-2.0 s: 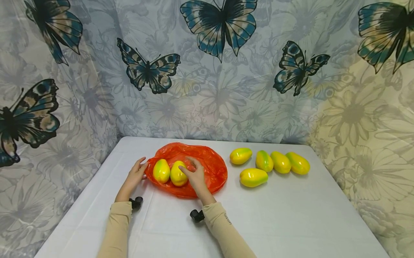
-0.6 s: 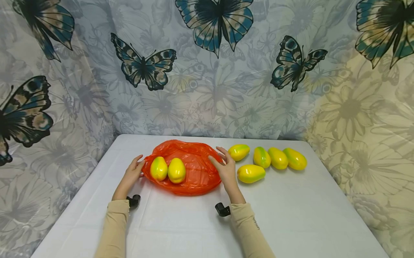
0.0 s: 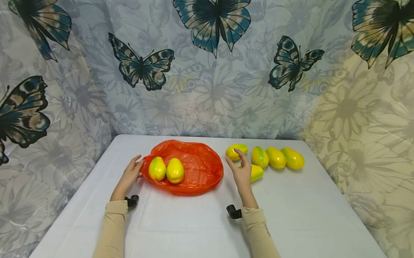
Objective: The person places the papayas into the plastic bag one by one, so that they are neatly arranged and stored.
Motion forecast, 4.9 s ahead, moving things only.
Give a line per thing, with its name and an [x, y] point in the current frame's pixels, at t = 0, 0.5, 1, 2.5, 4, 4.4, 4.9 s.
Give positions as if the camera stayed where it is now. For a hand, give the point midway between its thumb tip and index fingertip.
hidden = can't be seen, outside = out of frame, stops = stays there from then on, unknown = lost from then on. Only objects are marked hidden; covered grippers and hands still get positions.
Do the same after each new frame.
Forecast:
yellow-green papaya: [254, 173] [254, 173] [254, 173] [247, 173] [223, 157] [210, 156] [198, 158]
right hand: [236, 153] [249, 156] [256, 162] [255, 169] [231, 154] [219, 152] [206, 154]

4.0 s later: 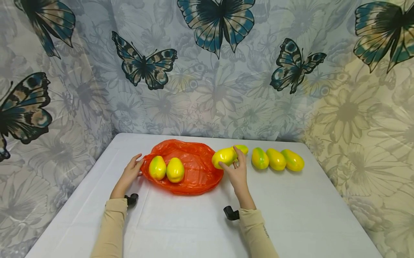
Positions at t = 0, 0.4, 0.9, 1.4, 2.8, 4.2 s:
yellow-green papaya: [224, 158] [212, 157] [199, 158] [192, 164] [193, 171] [194, 172]
right hand: [232, 154] [220, 153] [206, 155] [199, 159] [198, 166] [225, 150]

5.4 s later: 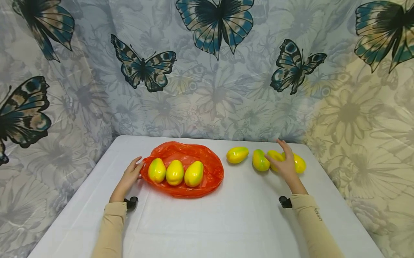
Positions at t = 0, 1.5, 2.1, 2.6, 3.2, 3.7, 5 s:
yellow-green papaya: [298, 164] [294, 161] [295, 161] [297, 160] [292, 151] [271, 147] [223, 163]
right hand: [278, 148] [305, 158] [304, 159] [307, 156] [300, 148] [280, 145] [229, 161]

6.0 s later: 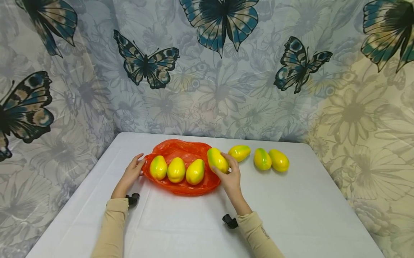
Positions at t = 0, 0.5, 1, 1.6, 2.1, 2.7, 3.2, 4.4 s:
yellow-green papaya: [217, 161] [215, 165] [214, 169] stops
right hand: [222, 160] [219, 164] [223, 166] [219, 169] [220, 168] [233, 160] [248, 152] [288, 151]

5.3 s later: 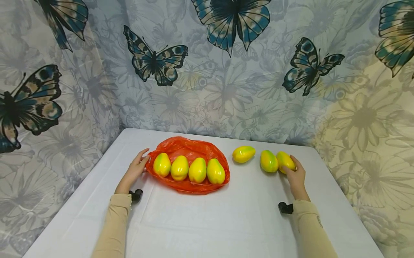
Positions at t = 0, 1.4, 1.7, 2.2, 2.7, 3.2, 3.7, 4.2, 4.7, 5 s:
yellow-green papaya: [286, 162] [271, 147] [258, 143] [240, 141] [227, 141] [216, 141] [209, 140] [200, 140] [190, 141] [184, 139]
right hand: [295, 161] [280, 146] [267, 143] [248, 140] [233, 140] [222, 140] [216, 139] [207, 138] [196, 139] [190, 138]

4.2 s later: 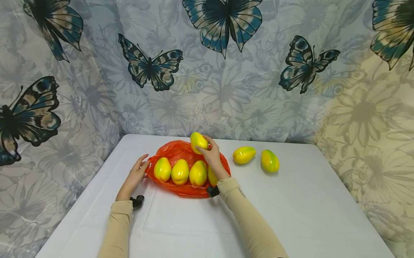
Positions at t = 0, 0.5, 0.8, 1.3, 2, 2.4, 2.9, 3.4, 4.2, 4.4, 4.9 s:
yellow-green papaya: [199, 143] [188, 144] [182, 143] [176, 143] [175, 147] [172, 152] stops
right hand: [206, 141] [194, 141] [188, 140] [182, 141] [180, 143] [180, 146] [180, 147] [182, 145] [197, 139] [202, 138] [219, 137]

